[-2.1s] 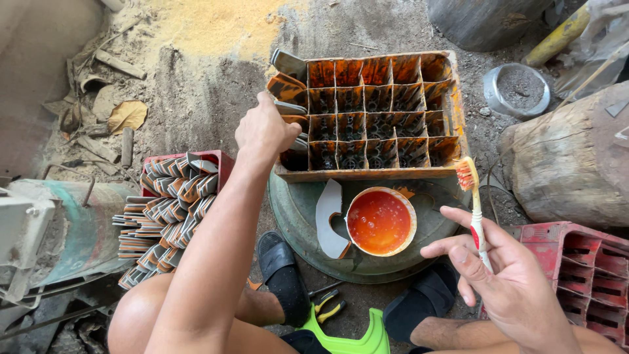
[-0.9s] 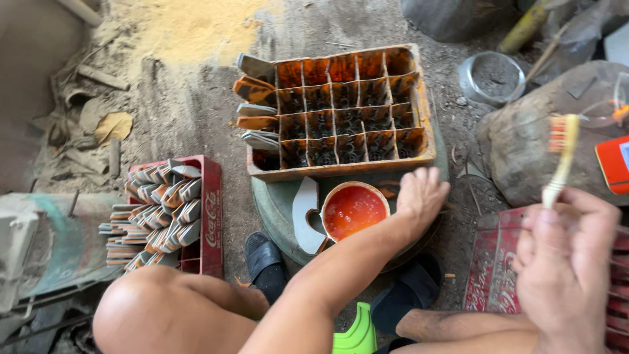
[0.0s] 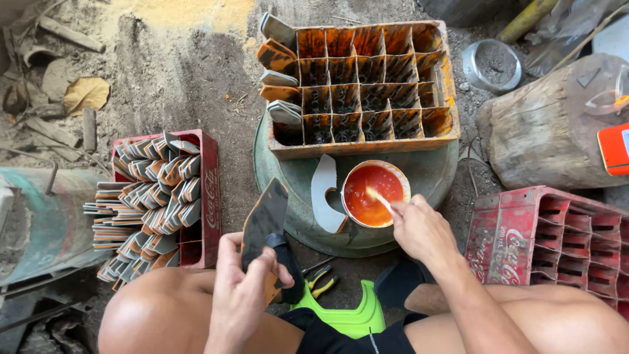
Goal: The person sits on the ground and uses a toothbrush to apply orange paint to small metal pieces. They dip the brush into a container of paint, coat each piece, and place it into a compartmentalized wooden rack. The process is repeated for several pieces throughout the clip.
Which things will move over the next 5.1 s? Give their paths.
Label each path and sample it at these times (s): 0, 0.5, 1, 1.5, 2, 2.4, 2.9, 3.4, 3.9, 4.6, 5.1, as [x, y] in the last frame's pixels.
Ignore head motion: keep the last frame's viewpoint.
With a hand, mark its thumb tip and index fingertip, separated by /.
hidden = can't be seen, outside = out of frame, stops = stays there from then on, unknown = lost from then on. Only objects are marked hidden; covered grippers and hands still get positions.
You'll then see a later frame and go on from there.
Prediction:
white and red toothbrush: [395, 212] [408, 229] [384, 253] [412, 230] [413, 241] [418, 228] [415, 233] [429, 240] [424, 250] [466, 215] [392, 256]
curved black and orange metal piece: [263, 234] [284, 218] [294, 227] [292, 226] [365, 219] [379, 216] [374, 217] [370, 220] [370, 215] [376, 223] [371, 234]
left hand: [269, 250]/[262, 237] [282, 252]/[280, 222] [289, 250]/[293, 247] [289, 249]/[293, 243] [352, 250]/[356, 245] [365, 253]/[368, 245] [355, 255]/[359, 248] [349, 259]/[353, 253] [346, 254]/[351, 252] [350, 264]/[353, 257] [311, 283]/[348, 262]
right hand: [396, 214]/[392, 205] [410, 239]/[408, 225] [392, 259]/[388, 245] [428, 241]/[415, 232] [419, 261]/[419, 234] [420, 252]/[420, 221] [424, 247]/[425, 216] [443, 264]/[434, 238] [436, 271]/[425, 246] [464, 227]/[469, 197] [407, 281]/[394, 253]

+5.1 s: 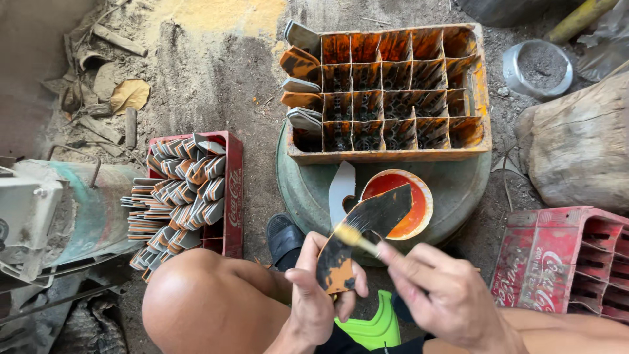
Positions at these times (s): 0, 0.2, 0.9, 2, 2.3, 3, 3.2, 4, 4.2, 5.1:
white and red toothbrush: [381, 253] [393, 243] [390, 231] [413, 213] [411, 216] [449, 199] [425, 238] [466, 191] [408, 227] [464, 172]
curved black and orange metal piece: [352, 230] [348, 232] [344, 223] [335, 212] [349, 220] [383, 219] [378, 212] [380, 206] [368, 204] [373, 206]
left hand: [293, 279]/[338, 259] [283, 281]/[336, 260] [302, 262]/[332, 255] [292, 243]/[323, 243] [303, 250]/[333, 250] [369, 258]/[339, 236] [365, 254]/[340, 229] [360, 254]/[339, 228] [358, 247]/[339, 224] [356, 253]/[337, 225]
right hand: [397, 278]/[383, 249] [406, 269]/[393, 241] [399, 255]/[390, 222] [417, 240]/[413, 209] [415, 237]/[414, 205] [460, 218]/[460, 195] [434, 251]/[431, 226] [461, 205]/[472, 185] [421, 236]/[422, 214] [467, 192]/[475, 173]

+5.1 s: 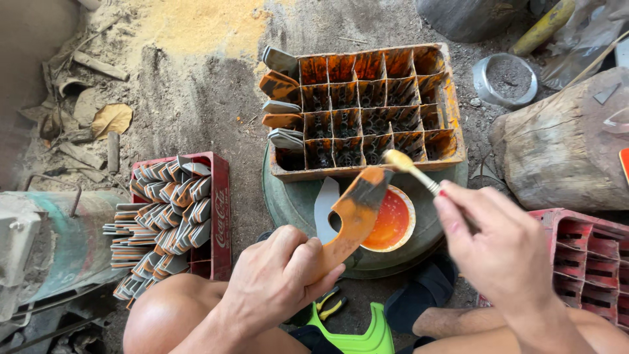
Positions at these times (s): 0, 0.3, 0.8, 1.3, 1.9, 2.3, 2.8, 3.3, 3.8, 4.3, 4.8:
white and red toothbrush: [435, 189] [442, 188] [415, 233] [455, 202] [385, 263] [376, 274] [451, 218] [401, 283] [412, 223] [398, 240] [374, 263]
curved black and orange metal piece: [352, 226] [355, 227] [353, 235] [359, 241] [347, 224] [348, 225] [349, 229] [352, 267] [339, 248] [294, 235] [293, 234]
left hand: [339, 273]/[318, 247] [341, 279]/[318, 249] [340, 283]/[317, 251] [339, 289]/[322, 264] [337, 275]/[303, 219] [320, 261]/[301, 221] [312, 271]/[304, 214] [347, 286]/[327, 205] [359, 284]/[343, 236] [313, 267]/[307, 235] [308, 263]/[304, 234]
right hand: [440, 207]/[445, 189] [444, 205]/[449, 186] [426, 244]/[423, 222] [458, 218]/[464, 194] [401, 270]/[399, 248] [393, 279]/[392, 260] [433, 249]/[438, 226] [387, 290]/[396, 276] [389, 244]/[403, 224] [403, 245]/[399, 232] [377, 272]/[373, 264]

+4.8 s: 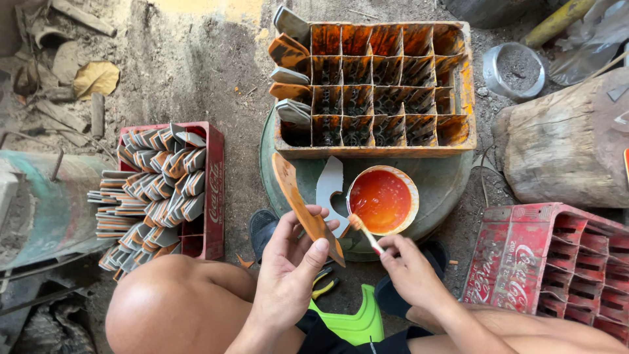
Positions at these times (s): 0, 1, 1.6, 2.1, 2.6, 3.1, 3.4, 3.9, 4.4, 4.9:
white and red toothbrush: [376, 247] [423, 253] [419, 254] [445, 206] [444, 220] [424, 241] [439, 229] [444, 224] [459, 205] [439, 218]
curved black and orange metal piece: [307, 211] [384, 265] [375, 259] [370, 262] [377, 223] [368, 221] [370, 220] [375, 232] [371, 233] [370, 234]
left hand: [322, 242]/[318, 212] [368, 312]/[397, 282] [370, 317]/[393, 281] [371, 311]/[394, 271] [325, 250]/[355, 213] [326, 247]/[354, 206] [326, 250]/[356, 207] [327, 255]/[361, 217] [326, 252]/[358, 217] [324, 258]/[357, 219]
right hand: [380, 255]/[375, 248] [436, 263]/[429, 237] [430, 262]/[422, 236] [449, 232]/[451, 206] [453, 245]/[447, 221] [440, 252]/[434, 226] [454, 243]/[448, 216] [459, 241]/[450, 215] [466, 232]/[460, 208] [455, 235]/[449, 208]

